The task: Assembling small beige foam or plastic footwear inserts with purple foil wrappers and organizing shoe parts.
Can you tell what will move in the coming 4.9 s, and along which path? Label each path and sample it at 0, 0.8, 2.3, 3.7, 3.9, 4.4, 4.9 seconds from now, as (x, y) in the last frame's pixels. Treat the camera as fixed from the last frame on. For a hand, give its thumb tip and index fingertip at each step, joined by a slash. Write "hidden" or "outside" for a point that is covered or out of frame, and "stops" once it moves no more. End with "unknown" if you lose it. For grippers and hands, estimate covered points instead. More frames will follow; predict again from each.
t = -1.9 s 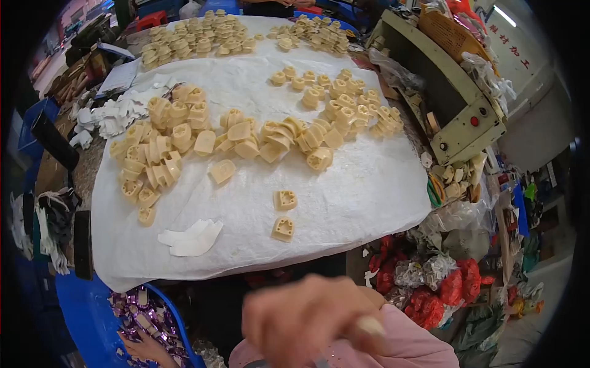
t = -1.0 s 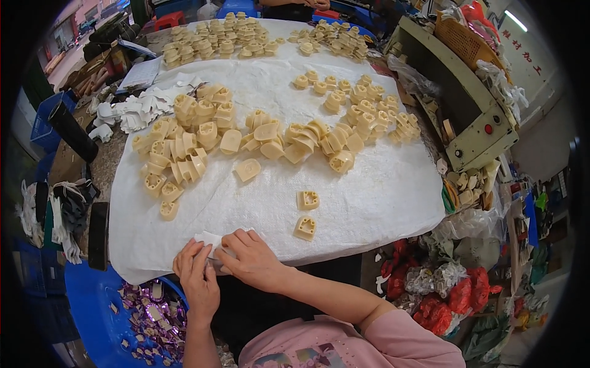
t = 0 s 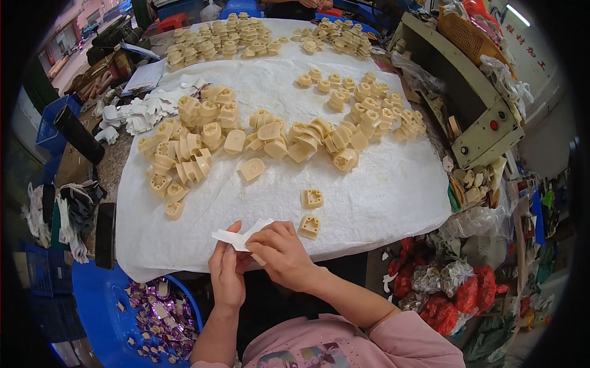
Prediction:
beige plastic shoe heel: (310, 226) (310, 226) (310, 226) (280, 269) (280, 267) (276, 260) (278, 258)
curved purple foil wrapper with white backing: (240, 239) (241, 244) (262, 252) (247, 256) (249, 258) (258, 254) (271, 259)
curved purple foil wrapper with white backing: (236, 236) (249, 235) (223, 224) stops
left hand: (233, 245)/(240, 226) (228, 244)/(242, 226) (281, 253)/(268, 226) (260, 264)/(275, 251) (259, 265)/(278, 251) (248, 263)/(258, 250) (269, 267)/(269, 256)
right hand: (255, 255)/(250, 245) (257, 257)/(248, 247) (275, 274)/(269, 255) (290, 265)/(287, 260) (288, 265)/(287, 258) (287, 269)/(287, 258) (296, 268)/(294, 268)

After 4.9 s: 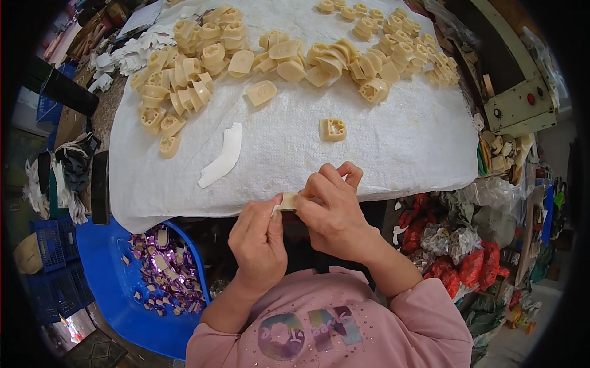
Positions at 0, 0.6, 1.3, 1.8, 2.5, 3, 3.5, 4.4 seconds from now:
beige plastic shoe heel: (289, 201) (296, 211) (281, 203) (293, 221) (297, 214) (298, 220) (302, 208) (306, 206)
curved purple foil wrapper with white backing: (278, 207) (290, 213) (292, 203) (303, 205) (306, 216) (303, 226) (296, 210) (292, 210)
left hand: (278, 211)/(278, 198) (290, 216)/(287, 208) (277, 214)/(275, 212) (290, 231)/(286, 230) (290, 223)/(287, 225) (295, 226)/(290, 231) (300, 216)/(296, 209) (292, 227)/(284, 180)
right hand: (309, 214)/(308, 215) (307, 220)/(302, 213) (300, 224)/(297, 214) (327, 203)/(309, 196) (315, 204)/(305, 204) (301, 219)/(290, 187) (306, 208)/(306, 199) (311, 219)/(304, 181)

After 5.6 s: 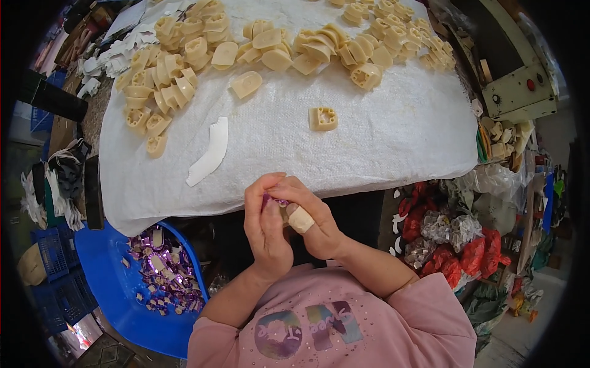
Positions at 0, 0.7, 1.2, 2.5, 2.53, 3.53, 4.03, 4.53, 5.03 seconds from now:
beige plastic shoe heel: (281, 208) (280, 204) (282, 202) (295, 210) (295, 208) (286, 203) (243, 209) (181, 233) hidden
curved purple foil wrapper with white backing: (275, 201) (270, 196) (275, 192) (291, 206) (291, 205) (285, 201) (241, 202) (180, 229) hidden
left hand: (267, 202)/(267, 169) (258, 218)/(263, 159) (274, 210)/(265, 162) (312, 214)/(291, 198) (311, 211)/(290, 197) (292, 221)/(284, 207) (236, 220)/(237, 204) (175, 241)/(176, 228) (146, 268)/(139, 260)
right hand: (289, 213)/(267, 187) (299, 189)/(296, 177) (300, 198)/(290, 193) (305, 188)/(294, 193) (305, 185)/(294, 190) (293, 212)/(283, 189) (260, 205)/(251, 177) (231, 183)/(211, 169) (244, 162)/(217, 148)

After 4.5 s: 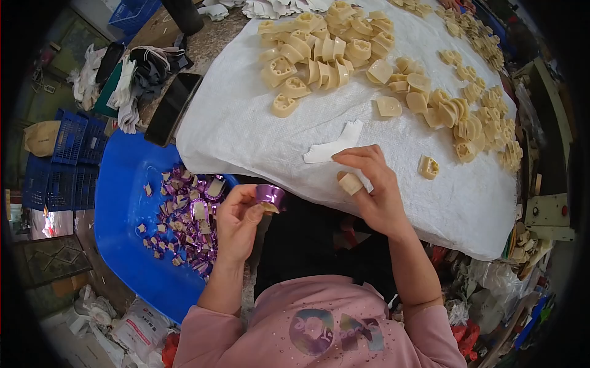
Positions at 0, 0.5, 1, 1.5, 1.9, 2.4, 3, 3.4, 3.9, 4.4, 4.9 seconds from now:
beige plastic shoe heel: (429, 167) (429, 167) (429, 167) (429, 167) (423, 171) (437, 184) (405, 225) (401, 223) (393, 214) (384, 207) (387, 206)
curved purple foil wrapper with white backing: (337, 145) (326, 151) (345, 171) (364, 182) (354, 176) (353, 181) (374, 198) (373, 200) (368, 197) (367, 205) (373, 205)
left hand: (261, 203)/(263, 191) (183, 209)/(180, 198) (317, 201)/(328, 189) (354, 181)/(368, 176) (339, 168)/(358, 158) (343, 174)/(358, 169) (369, 203)/(387, 193) (374, 210)/(389, 198) (369, 207)/(380, 195) (364, 207)/(370, 199) (368, 214)/(376, 198)
right hand: (345, 180)/(339, 159) (353, 167)/(339, 142) (354, 192)/(359, 172) (377, 207)/(387, 186) (421, 186)/(425, 162) (432, 196)/(440, 179) (395, 222)/(417, 218) (394, 222)/(414, 217) (385, 218)/(405, 213) (384, 223)/(386, 218) (382, 218)/(386, 211)

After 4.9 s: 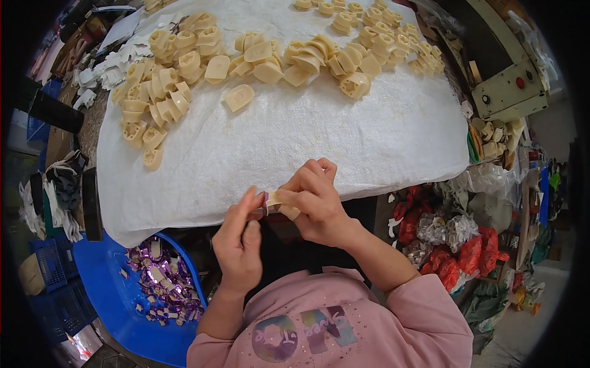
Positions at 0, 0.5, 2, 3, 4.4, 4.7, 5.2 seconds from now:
beige plastic shoe heel: (273, 200) (279, 222) (290, 230) (284, 235) (287, 213) (290, 223) (292, 232)
curved purple foil wrapper with white backing: (263, 204) (273, 226) (295, 216) (292, 236) (261, 212) (278, 227) (280, 222)
left hand: (260, 216)/(261, 196) (273, 232)/(268, 220) (281, 240)/(284, 236) (284, 235)/(276, 245) (289, 224)/(281, 220) (276, 225)/(281, 181) (266, 226)/(280, 183)
right hand: (287, 208)/(280, 202) (287, 226)/(281, 221) (319, 211)/(302, 208) (291, 237)/(277, 202) (302, 216)/(291, 177) (296, 231)/(290, 195) (285, 212)/(275, 207)

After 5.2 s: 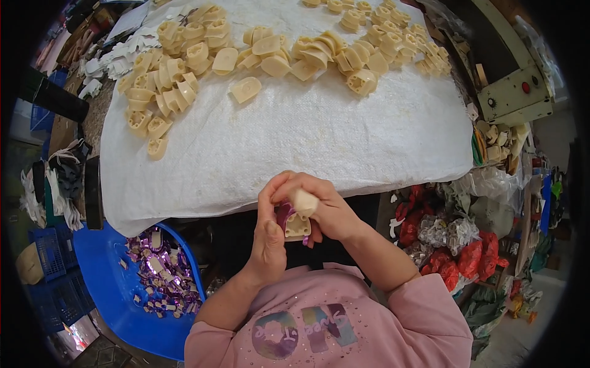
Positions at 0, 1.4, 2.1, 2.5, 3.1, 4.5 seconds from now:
beige plastic shoe heel: (296, 224) (288, 215) (286, 198) (294, 210) (295, 204) (301, 208)
curved purple foil wrapper with white backing: (285, 214) (278, 214) (284, 206) (293, 217) (295, 203) (298, 202)
left hand: (271, 218)/(286, 175) (290, 227)/(281, 182) (298, 215)/(279, 179) (292, 220)/(290, 190) (304, 208)/(283, 195) (295, 218)/(304, 209)
right hand: (290, 204)/(280, 200) (287, 202)/(278, 201) (302, 196)/(292, 187) (302, 194)/(301, 198) (310, 176)/(291, 180) (306, 213)/(294, 193)

